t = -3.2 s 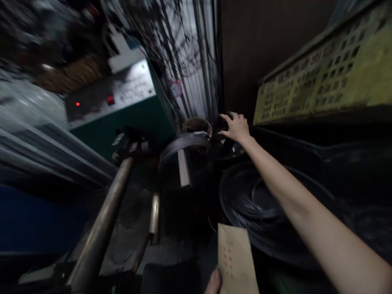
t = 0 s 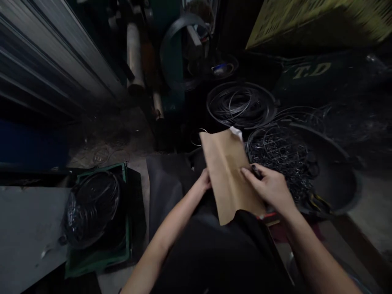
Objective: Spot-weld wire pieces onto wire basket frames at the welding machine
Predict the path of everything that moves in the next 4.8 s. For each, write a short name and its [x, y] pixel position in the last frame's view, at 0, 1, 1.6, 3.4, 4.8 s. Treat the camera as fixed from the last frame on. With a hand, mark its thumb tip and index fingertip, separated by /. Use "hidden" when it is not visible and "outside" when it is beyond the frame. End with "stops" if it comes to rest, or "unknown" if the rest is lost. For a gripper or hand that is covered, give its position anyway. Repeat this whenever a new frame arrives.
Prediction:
brown-covered lined notebook: [230, 176] [215, 165] [226, 172] [224, 179] [220, 173]
black pen: [257, 172] [233, 168] [252, 118] [286, 172] hidden
right hand: [243, 169]/[246, 175] [219, 183]/[224, 161] [234, 116]/[231, 120] [309, 153]/[275, 164] unknown

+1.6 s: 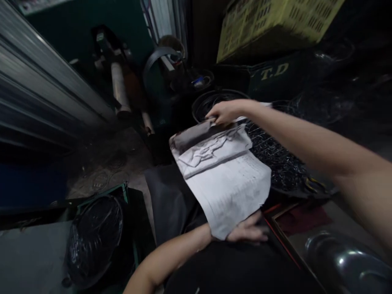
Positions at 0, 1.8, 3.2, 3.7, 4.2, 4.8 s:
black pen: [232, 121] [269, 163] hidden [238, 168] [231, 176] [228, 179]
left hand: [265, 232]/[269, 216] [200, 173]/[198, 172] [180, 180]/[183, 176] [209, 172]/[208, 171] [212, 178]/[213, 173] [211, 177]/[214, 174]
right hand: [216, 121]/[215, 125] [282, 143]/[260, 158] unknown

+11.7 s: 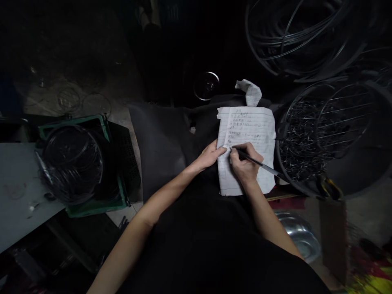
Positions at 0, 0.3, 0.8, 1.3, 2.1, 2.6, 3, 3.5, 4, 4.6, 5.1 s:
black pen: [256, 162] [257, 162] [257, 161] [260, 162] [267, 158] [264, 165] [264, 162] [260, 163] [260, 161] [250, 160] [249, 160]
left hand: [226, 148]/[229, 139] [226, 149]/[229, 139] [225, 148]/[229, 140] [229, 150]/[230, 142] [231, 151]/[227, 144] [224, 150]/[219, 144] [227, 150]/[221, 144] stops
right hand: [234, 149]/[234, 151] [234, 149]/[235, 150] [235, 149]/[235, 150] [236, 150]/[237, 151] [241, 147]/[241, 147] [240, 150]/[241, 150] [239, 149]/[241, 149] [237, 150]/[239, 150] [238, 150]/[239, 150] [228, 149]/[230, 149] [227, 148]/[229, 148]

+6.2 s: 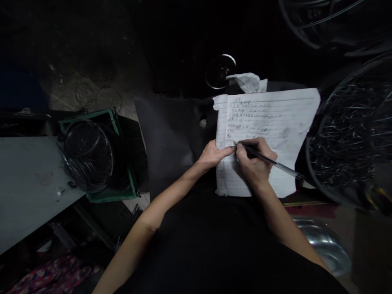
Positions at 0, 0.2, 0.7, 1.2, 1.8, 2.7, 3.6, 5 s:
brown-covered lined notebook: [261, 143] [261, 143] [261, 143] [261, 144] [259, 148] [254, 149] [256, 153] [263, 144]
black pen: [268, 160] [268, 160] [268, 160] [270, 160] [289, 164] [285, 160] [275, 165] [270, 164]
right hand: [240, 146]/[241, 146] [238, 146]/[240, 147] [239, 146]/[241, 146] [240, 146]/[243, 147] [252, 146]/[252, 147] [252, 146]/[252, 146] [249, 149]/[250, 149] [241, 148]/[243, 148]

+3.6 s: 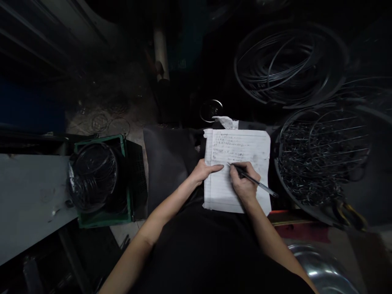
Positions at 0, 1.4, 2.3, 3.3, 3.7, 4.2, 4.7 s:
brown-covered lined notebook: [237, 170] [243, 164] stops

